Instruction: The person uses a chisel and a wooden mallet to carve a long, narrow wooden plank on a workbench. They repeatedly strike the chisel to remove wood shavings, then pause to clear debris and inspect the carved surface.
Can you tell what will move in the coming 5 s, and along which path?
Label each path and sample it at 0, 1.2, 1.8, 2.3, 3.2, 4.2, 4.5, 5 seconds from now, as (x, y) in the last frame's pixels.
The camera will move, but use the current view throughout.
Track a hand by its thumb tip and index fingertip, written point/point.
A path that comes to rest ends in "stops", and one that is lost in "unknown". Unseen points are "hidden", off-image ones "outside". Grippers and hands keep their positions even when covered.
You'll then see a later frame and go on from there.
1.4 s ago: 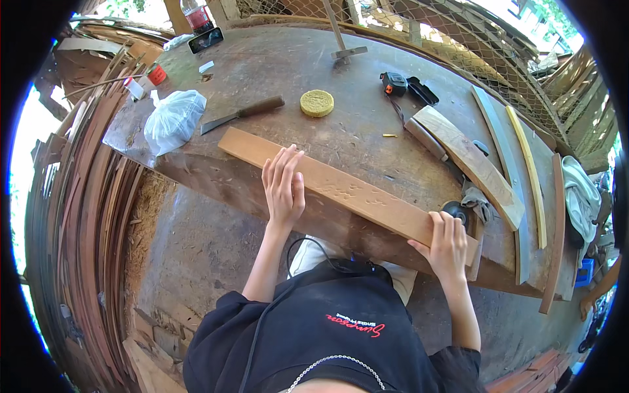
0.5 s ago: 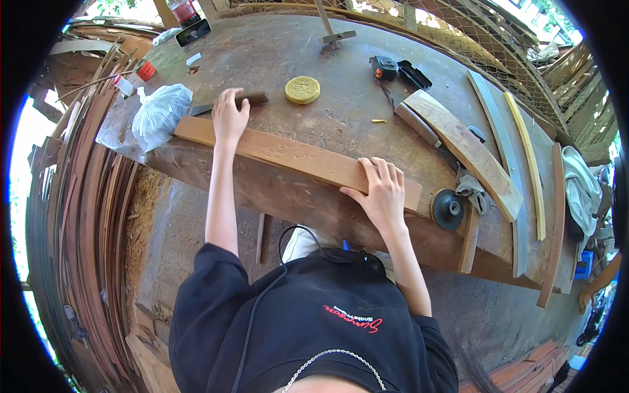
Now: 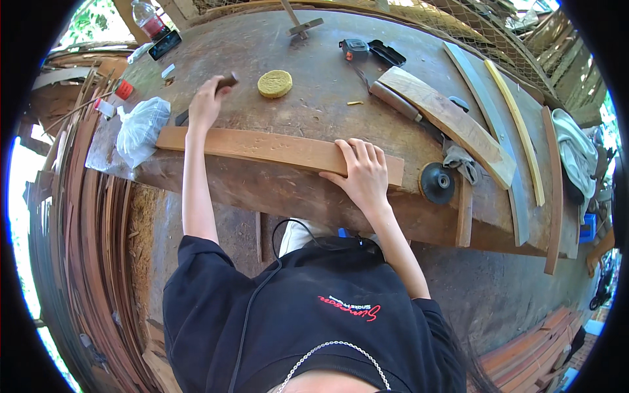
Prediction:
chisel with dark wooden handle: (206, 98) (332, 169) (332, 165) (332, 164) (323, 162) (245, 140) (228, 139) (204, 130)
large wooden-handled chisel (mallet): (418, 118) (422, 120) (419, 131) (452, 110) (392, 210) (327, 190) (362, 199) (309, 172)
left hand: (229, 85)/(222, 77) (382, 204)/(380, 175) (379, 197)/(377, 166) (379, 197)/(377, 165) (357, 170)/(359, 157) (276, 142)/(275, 135) (254, 139)/(253, 134) (225, 129)/(225, 123)
right hand: (325, 173)/(341, 143) (424, 132)/(437, 123) (419, 138)/(430, 130) (448, 114)/(452, 108) (393, 219)/(394, 212) (329, 198)/(336, 199) (349, 202)/(341, 191) (296, 177)/(297, 173)

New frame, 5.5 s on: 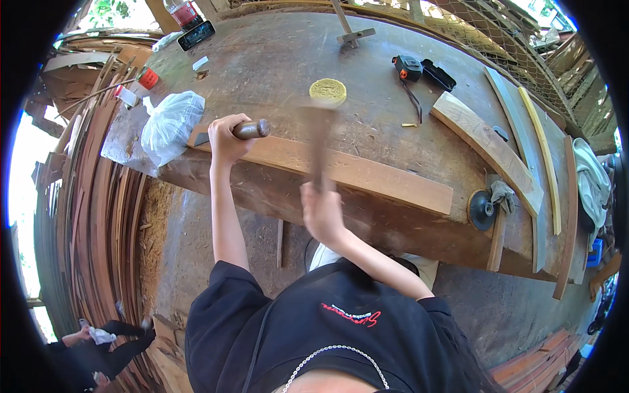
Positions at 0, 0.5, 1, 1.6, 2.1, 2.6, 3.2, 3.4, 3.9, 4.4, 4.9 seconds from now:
chisel with dark wooden handle: (232, 133) (224, 129) (393, 214) (388, 188) (354, 165) (322, 154) (291, 144) (274, 143) (252, 136) (239, 130) (232, 127)
large wooden-handled chisel (mallet): (320, 182) (294, 176) (462, 206) (439, 248) (444, 236) (456, 234) (433, 231) (355, 211) (347, 197) (331, 195) (334, 174)
left hand: (254, 130)/(248, 126) (240, 123)/(237, 120) (420, 219)/(413, 222) (411, 201)/(420, 192) (381, 169)/(382, 164) (350, 157)/(349, 151) (316, 147)/(314, 140) (300, 144)/(299, 138) (278, 135)/(274, 131) (266, 124)/(258, 128) (253, 126)/(249, 122)
right hand: (302, 186)/(310, 184) (290, 182)/(297, 182) (458, 206)/(445, 205) (433, 256)/(429, 255) (434, 244)/(430, 241) (448, 233)/(438, 228) (429, 237)/(415, 220) (345, 217)/(351, 212) (338, 201)/(341, 200) (316, 199)/(325, 194) (318, 174)/(319, 176)

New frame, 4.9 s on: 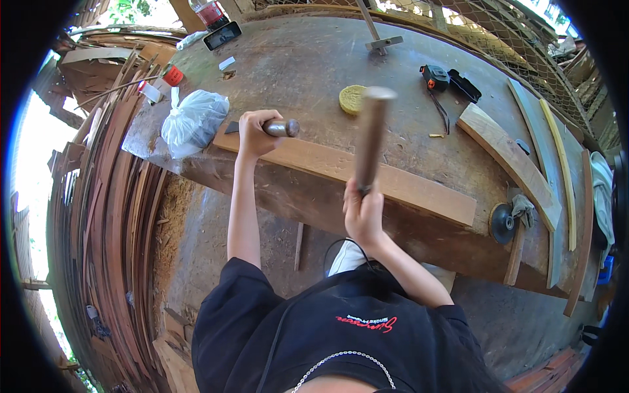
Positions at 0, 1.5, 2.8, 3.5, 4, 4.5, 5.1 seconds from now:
chisel with dark wooden handle: (261, 128) (380, 199) (275, 156) (263, 147) (251, 145) (242, 136) (437, 237)
large wooden-handled chisel (mallet): (365, 182) (507, 305) (442, 224) (345, 206) (316, 201) (308, 187) (513, 219)
left hand: (283, 128)/(280, 124) (414, 203)/(406, 201) (309, 146)/(296, 155) (289, 142)/(280, 143) (274, 139)/(268, 139) (259, 130)/(254, 132) (456, 254)/(454, 245)
right hand: (349, 182)/(349, 183) (510, 300)/(503, 282) (423, 220)/(415, 223) (337, 210)/(337, 211) (317, 208)/(319, 203) (304, 193)/(312, 188) (510, 228)/(499, 213)

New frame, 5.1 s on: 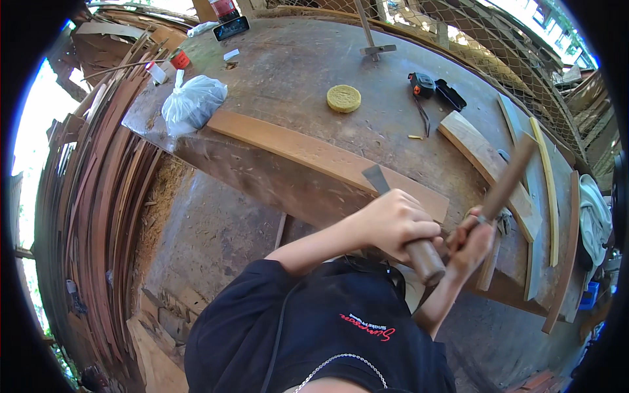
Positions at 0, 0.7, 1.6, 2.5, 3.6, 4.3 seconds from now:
chisel with dark wooden handle: (403, 224) (419, 213) (381, 176) (342, 153) (288, 133) (280, 129)
large wooden-handled chisel (mallet): (484, 216) (521, 293) (437, 246) (417, 210) (394, 202) (414, 213)
left hand: (422, 244)/(420, 233) (443, 233)/(445, 226) (408, 192)/(410, 182) (370, 161)/(368, 157) (311, 138)/(314, 131) (307, 133)/(302, 129)
right hand: (479, 223)/(470, 210) (527, 307)/(512, 277) (449, 263)/(434, 246) (423, 217)/(409, 226) (379, 197)/(379, 199) (395, 192)/(384, 197)

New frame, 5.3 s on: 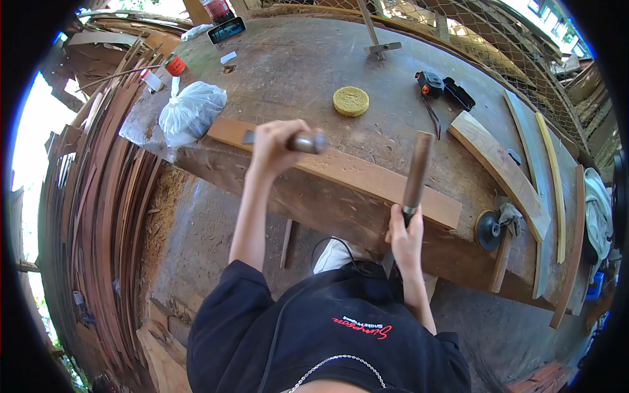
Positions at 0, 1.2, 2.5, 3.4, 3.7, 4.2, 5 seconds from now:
chisel with dark wooden handle: (283, 140) (375, 193) (318, 167) (283, 146) (273, 143) (265, 137) (254, 127)
large wooden-handled chisel (mallet): (410, 206) (438, 266) (417, 250) (425, 235) (382, 207) (381, 201) (323, 203)
left hand: (314, 145)/(312, 139) (415, 204)/(404, 200) (358, 173)/(345, 170) (312, 148)/(307, 146) (297, 146)/(295, 141) (288, 138)/(287, 133) (277, 129)/(275, 125)
right hand: (396, 206)/(397, 207) (441, 279)/(433, 262) (403, 256)/(398, 236) (400, 242)/(392, 218) (370, 219)/(374, 203) (367, 212)/(369, 196) (317, 208)/(326, 198)

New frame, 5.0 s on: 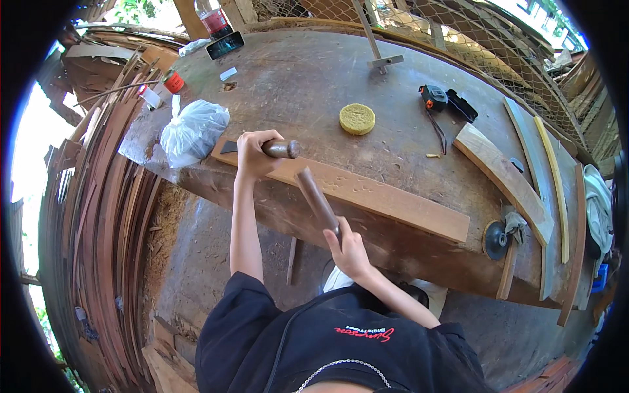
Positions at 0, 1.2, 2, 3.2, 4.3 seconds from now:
chisel with dark wooden handle: (259, 148) (294, 155) (483, 244) (422, 203) (357, 185)
large wooden-handled chisel (mallet): (332, 224) (409, 209) (529, 307) (524, 288) (432, 236)
left hand: (283, 150)/(281, 146) (326, 155)/(328, 146) (515, 257)/(505, 251) (451, 213)/(452, 205) (384, 192)/(385, 182)
right hand: (327, 229)/(335, 218) (409, 212)/(399, 213) (549, 312)/(549, 289) (539, 289)/(530, 263) (431, 246)/(425, 227)

